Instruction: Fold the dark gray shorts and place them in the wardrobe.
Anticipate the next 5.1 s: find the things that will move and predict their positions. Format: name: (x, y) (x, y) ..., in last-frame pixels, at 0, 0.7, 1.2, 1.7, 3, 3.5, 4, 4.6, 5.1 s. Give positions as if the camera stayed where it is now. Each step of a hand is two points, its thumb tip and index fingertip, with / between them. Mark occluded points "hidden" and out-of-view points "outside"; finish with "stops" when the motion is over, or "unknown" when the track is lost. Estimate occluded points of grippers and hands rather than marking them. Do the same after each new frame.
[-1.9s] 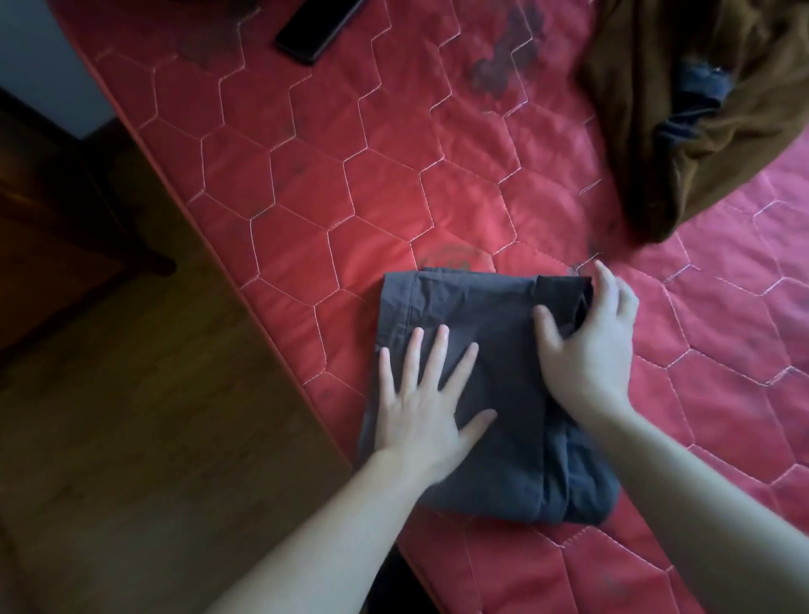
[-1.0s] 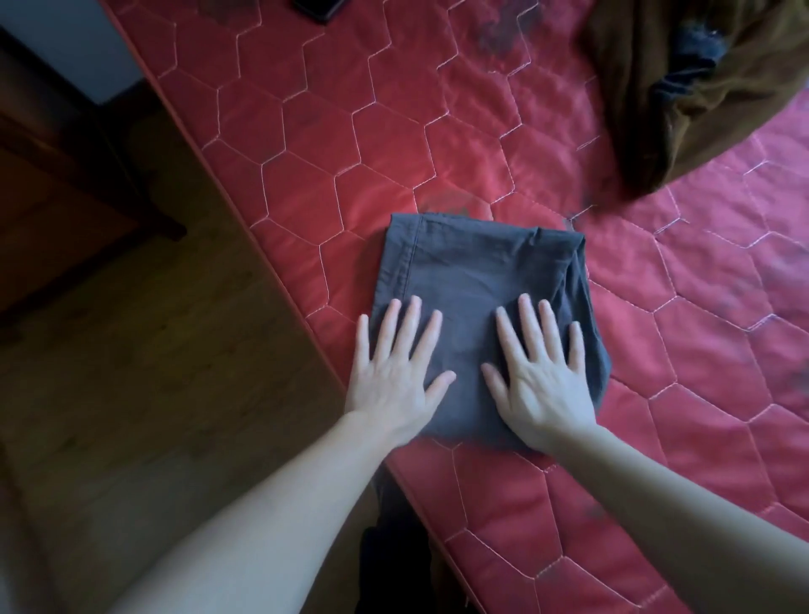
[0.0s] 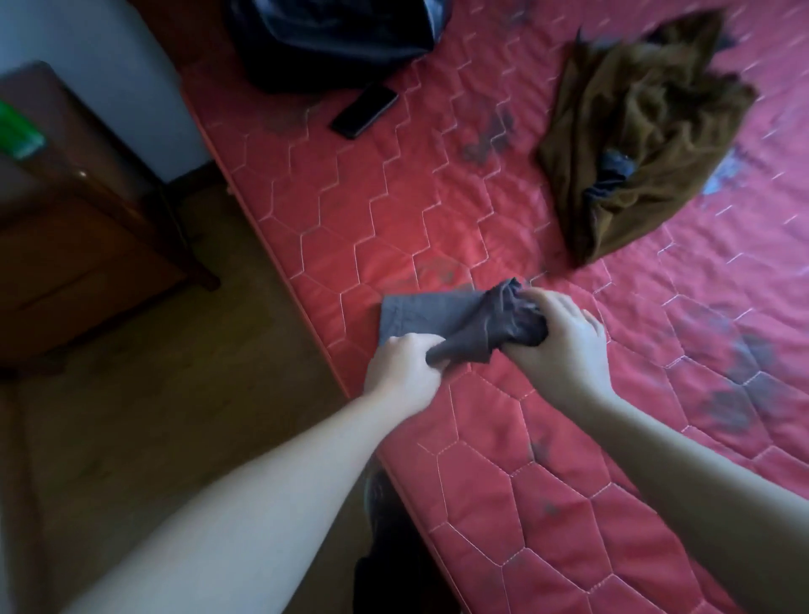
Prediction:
dark gray shorts: (465, 324) hidden hidden hidden hidden outside outside outside outside

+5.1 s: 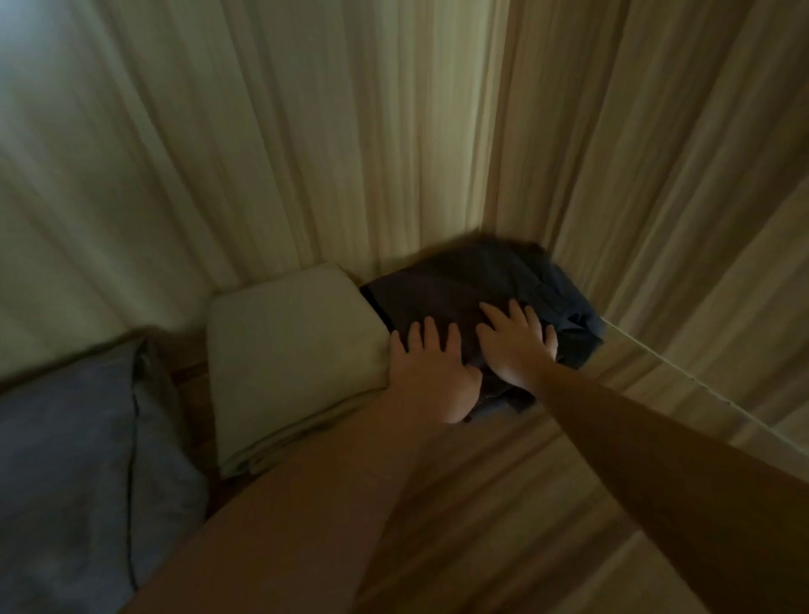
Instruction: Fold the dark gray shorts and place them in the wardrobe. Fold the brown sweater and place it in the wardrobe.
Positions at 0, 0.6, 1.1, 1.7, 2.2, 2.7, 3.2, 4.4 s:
dark gray shorts: (480, 317) (476, 295) (473, 297) (473, 297) (473, 297) hidden hidden hidden
left hand: (471, 355)/(452, 319) (467, 334)/(450, 299) (505, 357)/(480, 325) outside unknown
right hand: (479, 322)/(483, 299) (474, 317)/(485, 288) (559, 376)/(566, 351) outside unknown

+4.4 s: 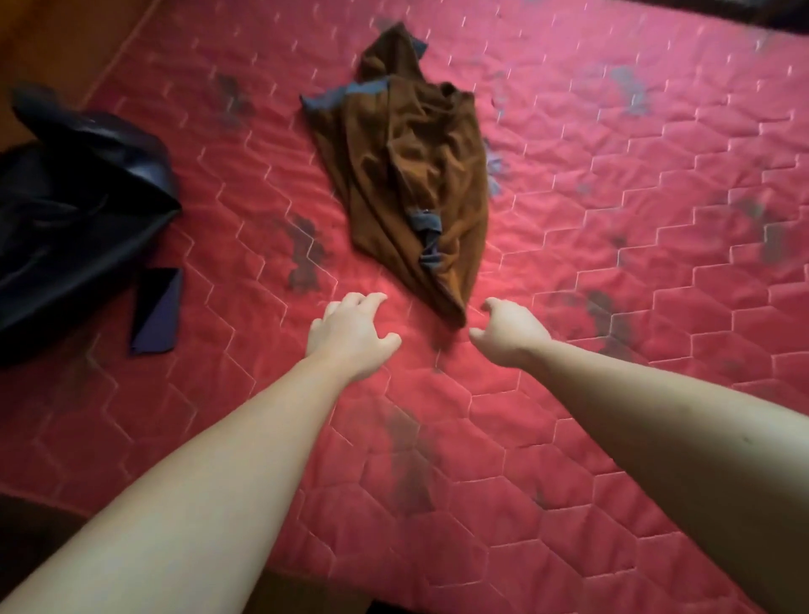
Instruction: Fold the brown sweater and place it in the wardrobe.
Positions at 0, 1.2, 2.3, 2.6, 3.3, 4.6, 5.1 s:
brown sweater: (407, 171) (411, 247) (549, 474) outside outside outside outside
left hand: (395, 329)/(384, 290) (425, 363)/(392, 351) (573, 613)/(529, 502) outside unknown
right hand: (472, 327)/(485, 310) (443, 395)/(439, 395) (764, 588)/outside outside unknown

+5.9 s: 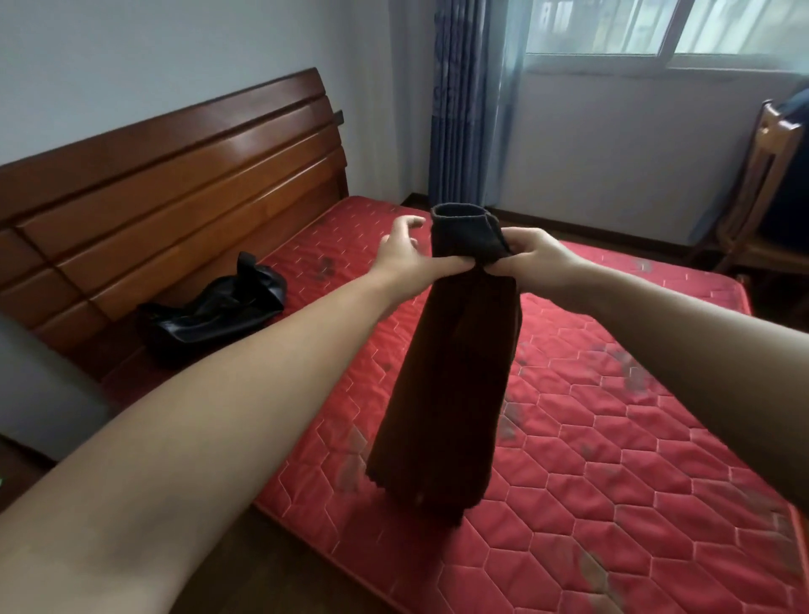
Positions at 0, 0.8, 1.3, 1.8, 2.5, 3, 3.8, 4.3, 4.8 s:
brown sweater: (449, 373) (482, 396) (393, 433) (394, 443) (401, 459) (404, 486) (400, 486) (400, 487) (389, 477)
left hand: (473, 260)/(428, 225) (422, 325)/(426, 316) (313, 410)/(323, 395) (296, 424)/(292, 395) (331, 481)/(342, 471) unknown
right hand: (490, 272)/(472, 258) (415, 303)/(397, 290) (400, 431)/(392, 416) (359, 454)/(366, 443) (415, 506)/(412, 506) (405, 557)/(407, 546) (426, 522)/(438, 518) (408, 510)/(430, 501) (422, 431)/(425, 425)

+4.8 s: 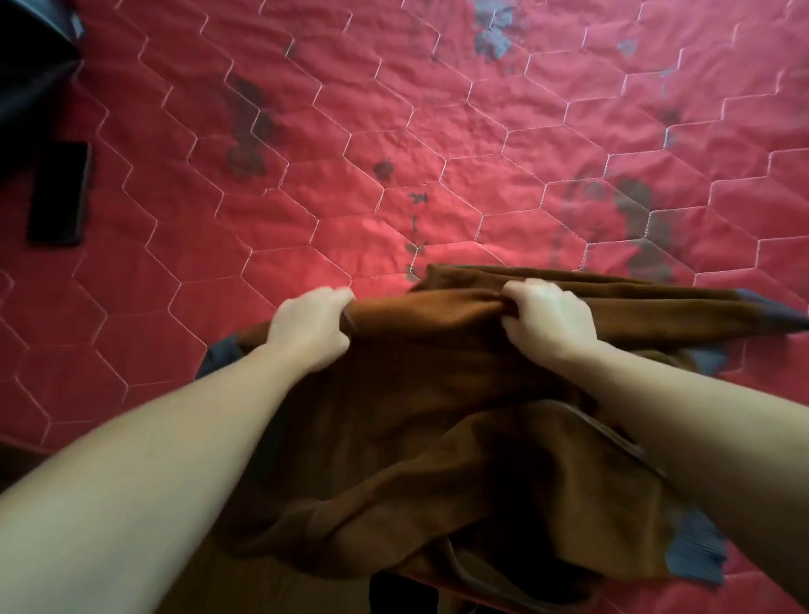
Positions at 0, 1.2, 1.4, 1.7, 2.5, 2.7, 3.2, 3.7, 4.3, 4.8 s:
brown sweater: (455, 418) (453, 377) (446, 379) (458, 386) (532, 474) (549, 480) (552, 478) (517, 461) (366, 434) (332, 407)
left hand: (336, 326)/(351, 305) (395, 354)/(395, 295) (564, 460)/(556, 399) (573, 531)/(581, 438) outside/(666, 567) (644, 561)/(647, 520) (542, 502)/(554, 483) (263, 454)/(233, 424) (187, 412)/(179, 419) (176, 400)/(171, 408)
right hand: (504, 312)/(503, 296) (536, 366)/(555, 363) (618, 407)/(658, 394) (627, 427)/(675, 421) (690, 575)/(742, 600) (757, 539)/(748, 529) (599, 556)/(588, 487) (402, 435)/(404, 415) (318, 264)/(316, 266) (292, 190)/(278, 184)

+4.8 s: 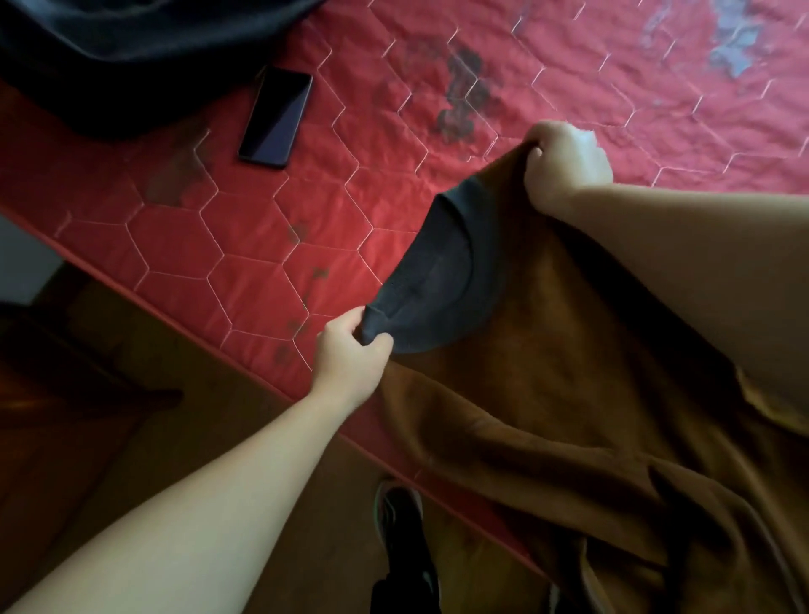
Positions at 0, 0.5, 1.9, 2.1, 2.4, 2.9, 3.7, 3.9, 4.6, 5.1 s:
brown sweater: (582, 386) outside outside outside outside outside outside outside outside outside
left hand: (382, 339)/(378, 345) (726, 454)/(726, 387) outside outside outside (756, 532)/(679, 476) (736, 514)/(652, 460) (742, 525)/(641, 468) outside outside/(695, 574)
right hand: (552, 159)/(523, 152) (790, 214)/(754, 248) outside outside outside (775, 300)/(766, 303) (742, 364)/(702, 316) (737, 370)/(715, 319) outside outside

